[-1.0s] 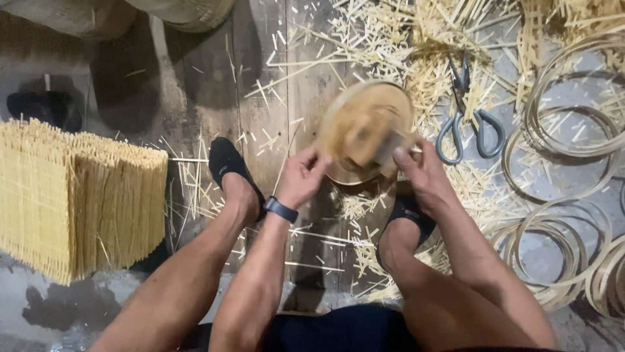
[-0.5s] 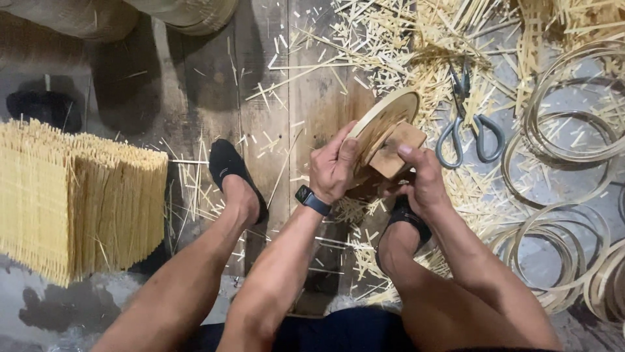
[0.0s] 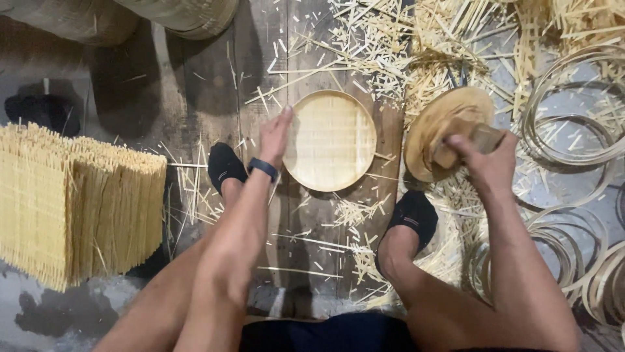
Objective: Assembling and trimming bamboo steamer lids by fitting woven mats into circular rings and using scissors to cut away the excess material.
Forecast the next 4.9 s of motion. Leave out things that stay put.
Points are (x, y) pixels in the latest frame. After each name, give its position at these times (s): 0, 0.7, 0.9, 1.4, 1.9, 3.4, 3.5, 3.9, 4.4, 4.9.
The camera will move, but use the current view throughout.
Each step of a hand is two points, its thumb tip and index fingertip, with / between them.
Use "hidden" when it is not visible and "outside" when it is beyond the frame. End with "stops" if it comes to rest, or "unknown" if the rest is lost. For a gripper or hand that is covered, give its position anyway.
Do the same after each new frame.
round wooden mold with block handle: (451, 135) (452, 143) (452, 146) (448, 145) (431, 136) (302, 146) (302, 146) hidden hidden hidden
round bamboo steamer lid: (329, 141) (335, 98) (336, 32) hidden hidden hidden hidden hidden hidden hidden
square woven bamboo mat: (29, 207) (29, 207) (29, 207) (29, 207) (29, 207) (167, 77) (267, 99) (343, 129) (349, 121) (350, 121)
square woven bamboo mat: hidden hidden hidden hidden hidden (41, 156) (51, 144) stops
left hand: (288, 109)/(291, 115) (327, 157)/(331, 139) (293, 102)/(305, 93) outside (235, 26)/outside (251, 176)/(247, 176) (276, 159)/(275, 151) (333, 151)/(315, 130) (308, 127)/(301, 119) (299, 122)/(267, 107)
right hand: (457, 137)/(484, 128) (430, 148)/(487, 123) (432, 149)/(492, 124) (435, 151)/(492, 126) (454, 135)/(499, 116) (420, 140)/(407, 145) (429, 130)/(409, 135) (399, 130)/(405, 126) (408, 132)/(416, 129) (555, 144)/(568, 135)

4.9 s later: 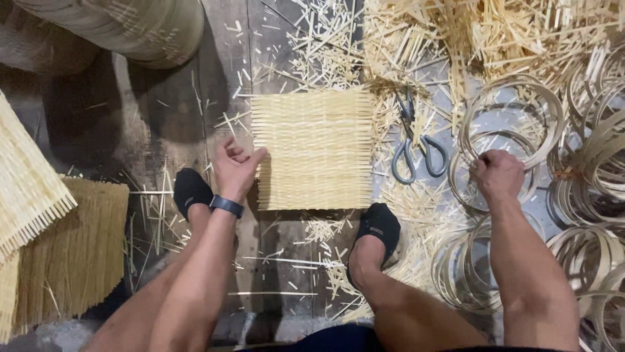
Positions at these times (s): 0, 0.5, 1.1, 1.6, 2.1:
square woven bamboo mat: (312, 150) (302, 159) stops
thin bamboo ring: (511, 122) (425, 157) (368, 245) (349, 151) (350, 163)
left hand: (265, 152)/(232, 139) (383, 174)/(389, 146) (321, 119)/(325, 177) (277, 120)/(292, 136) (288, 122)/(289, 143)
right hand: (480, 164)/(488, 156) (446, 143)/(454, 136) (336, 180)/(337, 173) (431, 127)/(400, 136) (426, 125)/(422, 159)

